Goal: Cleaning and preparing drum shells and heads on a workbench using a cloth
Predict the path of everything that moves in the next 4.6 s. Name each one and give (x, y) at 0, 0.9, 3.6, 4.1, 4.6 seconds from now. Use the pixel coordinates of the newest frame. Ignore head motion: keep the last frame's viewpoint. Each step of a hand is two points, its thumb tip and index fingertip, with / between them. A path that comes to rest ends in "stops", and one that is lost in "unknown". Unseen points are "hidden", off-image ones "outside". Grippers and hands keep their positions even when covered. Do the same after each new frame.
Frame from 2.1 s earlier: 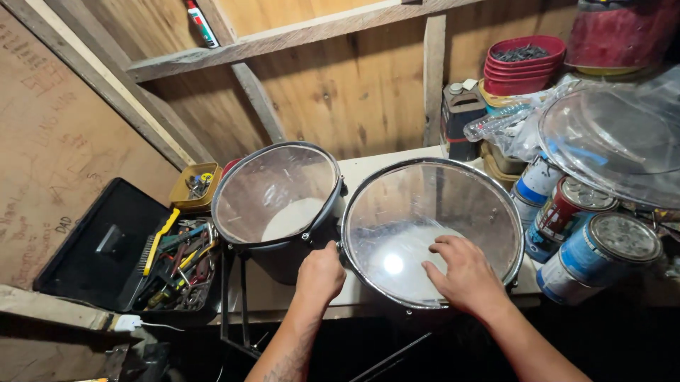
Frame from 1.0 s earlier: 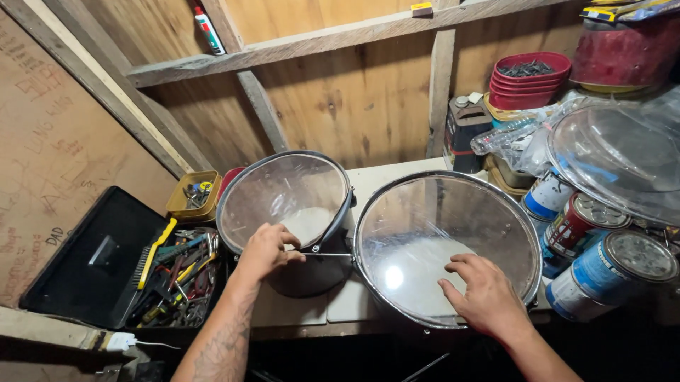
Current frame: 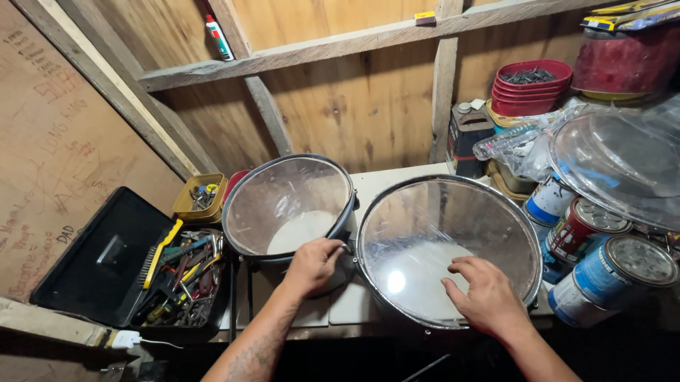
thin metal drum tuning wrench: (346, 250) (340, 306) hidden hidden hidden
left hand: (341, 253)/(344, 250) (349, 261)/(344, 271) unknown
right hand: (445, 281)/(449, 271) (447, 281)/(450, 271) (271, 295)/(266, 260) (277, 271)/(276, 255) (285, 261)/(280, 255)

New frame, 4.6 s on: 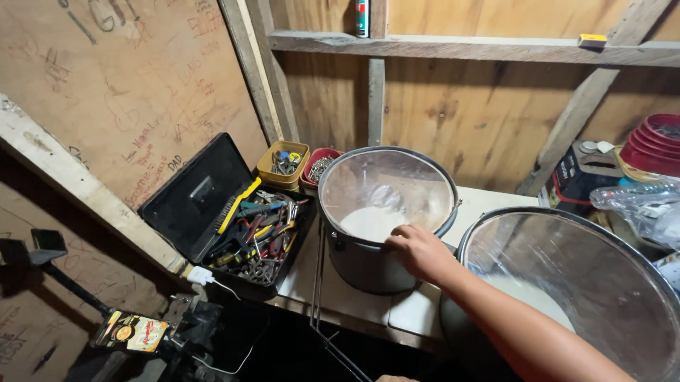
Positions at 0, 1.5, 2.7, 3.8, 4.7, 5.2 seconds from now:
left hand: outside (456, 265)/(450, 271) (462, 274)/(465, 269) (467, 276)/(469, 273) (459, 284)/(469, 270) (501, 306)/(463, 271)
right hand: (392, 254)/(388, 247) (586, 319)/(604, 294) (525, 283)/(520, 285) (516, 255)/(510, 258) (539, 292)/(521, 289) (542, 288)/(522, 287)

